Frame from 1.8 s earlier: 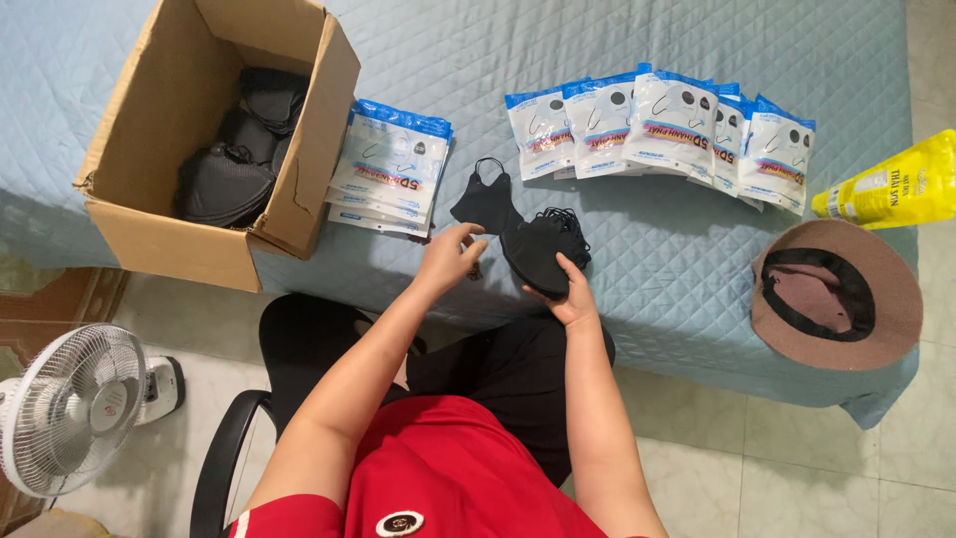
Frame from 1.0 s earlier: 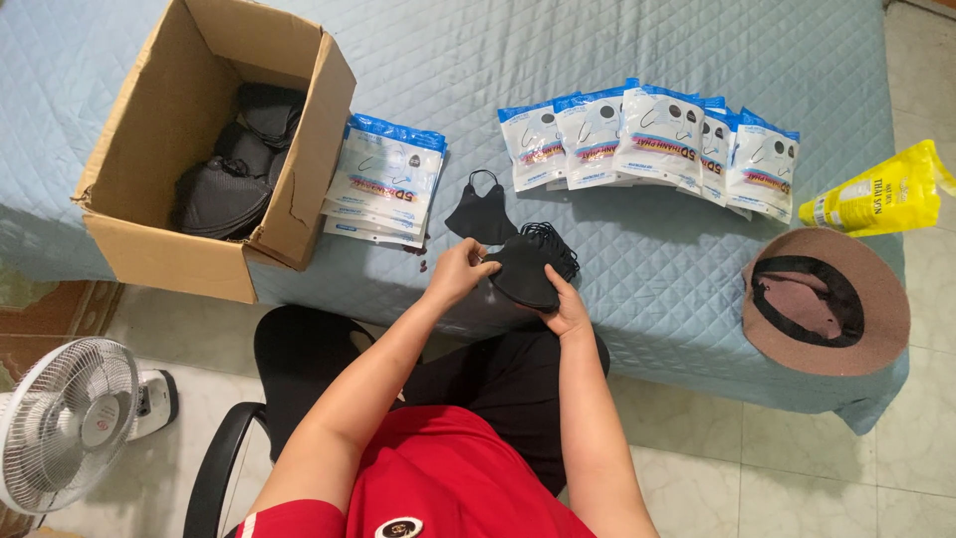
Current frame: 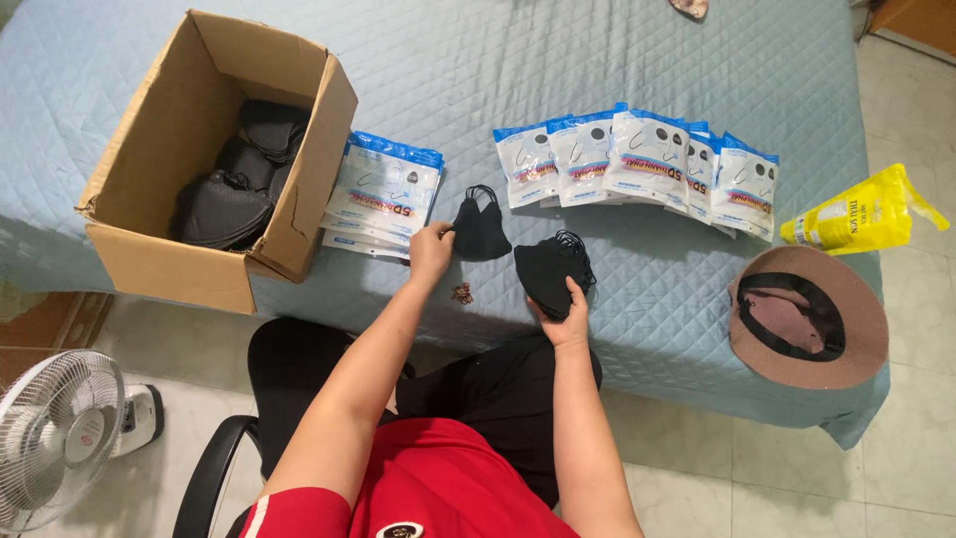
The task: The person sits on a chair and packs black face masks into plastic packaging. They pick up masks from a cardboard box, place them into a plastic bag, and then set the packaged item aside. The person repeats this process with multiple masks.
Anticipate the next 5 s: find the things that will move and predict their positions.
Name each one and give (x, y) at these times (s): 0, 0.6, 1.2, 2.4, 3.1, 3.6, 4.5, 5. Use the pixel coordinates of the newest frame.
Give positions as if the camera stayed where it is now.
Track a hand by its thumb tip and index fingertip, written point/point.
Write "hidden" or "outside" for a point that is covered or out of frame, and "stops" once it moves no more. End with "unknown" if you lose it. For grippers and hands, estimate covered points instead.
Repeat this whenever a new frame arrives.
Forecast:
left hand: (452, 232)/(453, 227) (456, 247)/(456, 239) (510, 258)/(499, 257) (460, 247)/(461, 237) (409, 260)/(409, 257) (418, 269)/(423, 267) (527, 433)/(541, 434) outside
right hand: (569, 271)/(553, 272) (561, 273)/(548, 274) (550, 273)/(538, 270) (572, 271)/(560, 275) (564, 267)/(554, 271) stops

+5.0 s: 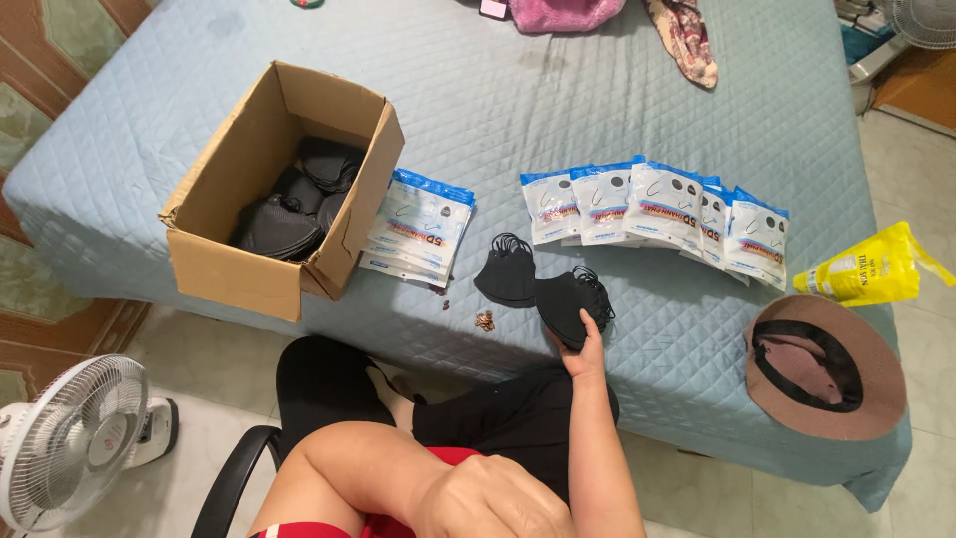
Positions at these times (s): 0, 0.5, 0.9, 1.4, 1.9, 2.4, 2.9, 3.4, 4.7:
black face mask: hidden hidden hidden hidden (542, 310) (520, 238) (506, 277) (508, 262) hidden
right hand: (581, 310)/(575, 301) (581, 310)/(575, 301) (579, 307)/(567, 308) (566, 309)/(554, 307) (569, 307)/(552, 305) (602, 307)/(580, 306) (600, 308)/(579, 309) (580, 304)/(558, 307) (598, 307)/(583, 311)

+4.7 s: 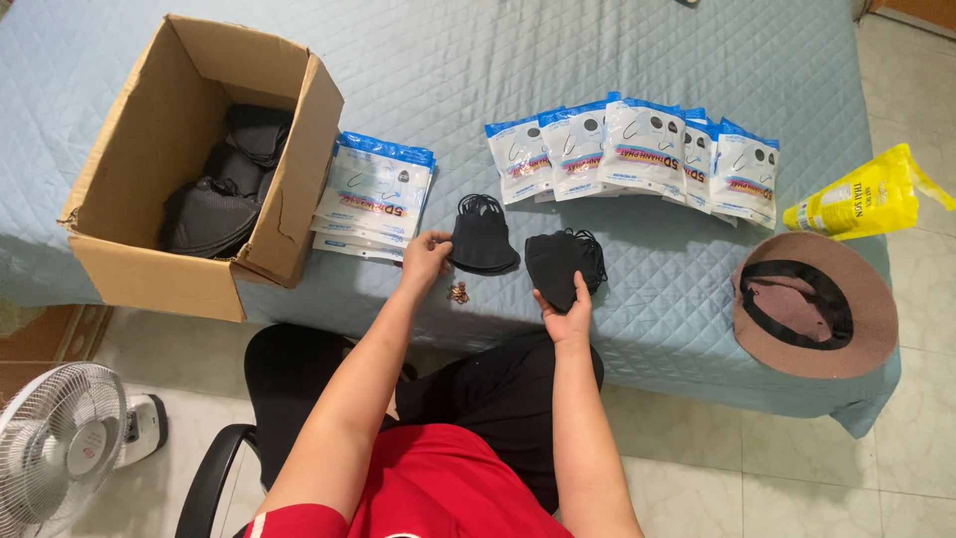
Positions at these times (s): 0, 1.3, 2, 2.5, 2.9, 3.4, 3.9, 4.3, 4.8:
stack of black face masks: (562, 267) (540, 267) (536, 270) (534, 270) (536, 269) (555, 263) stops
black face mask: hidden hidden hidden hidden (524, 272) (493, 222) (480, 238) stops
left hand: (450, 246)/(449, 239) (454, 247)/(456, 239) (494, 268)/(490, 249) (493, 271)/(489, 255) (499, 268)/(495, 263) (459, 226)/(458, 220) (448, 240)/(448, 233) stops
right hand: (577, 267)/(563, 272) (559, 267)/(543, 268) (545, 271)/(538, 269) (542, 271)/(537, 269) (543, 267)/(536, 267) (563, 261)/(549, 266) stops

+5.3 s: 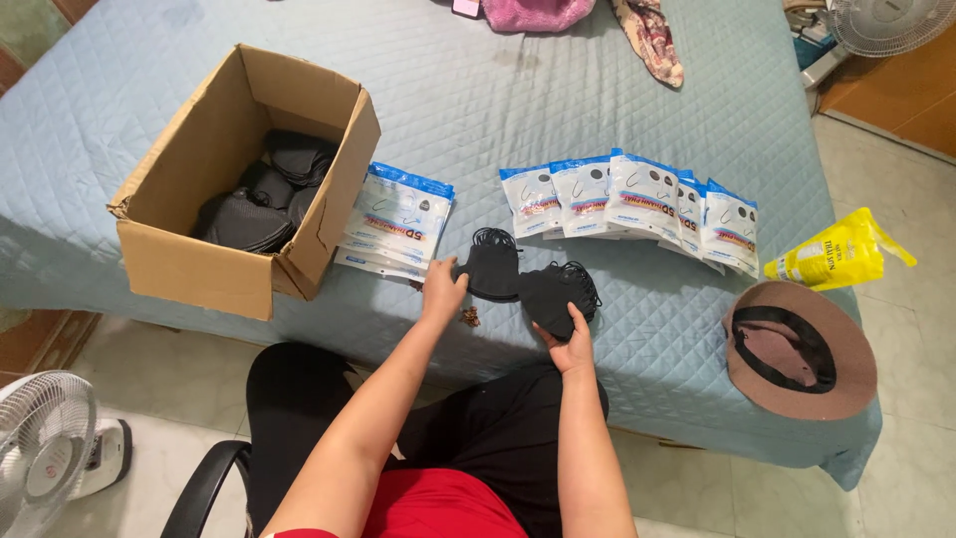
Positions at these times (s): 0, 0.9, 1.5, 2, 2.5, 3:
left hand: (465, 272)/(455, 258) (436, 407)/(415, 413) (420, 393)/(399, 399) (415, 394)/(403, 400) (410, 402)/(406, 405) (455, 354)/(448, 361)
right hand: (570, 300)/(559, 299) (570, 308)/(563, 307) (569, 310)/(564, 307) (562, 304)/(559, 301) (547, 295)/(548, 291) (547, 305)/(548, 293)

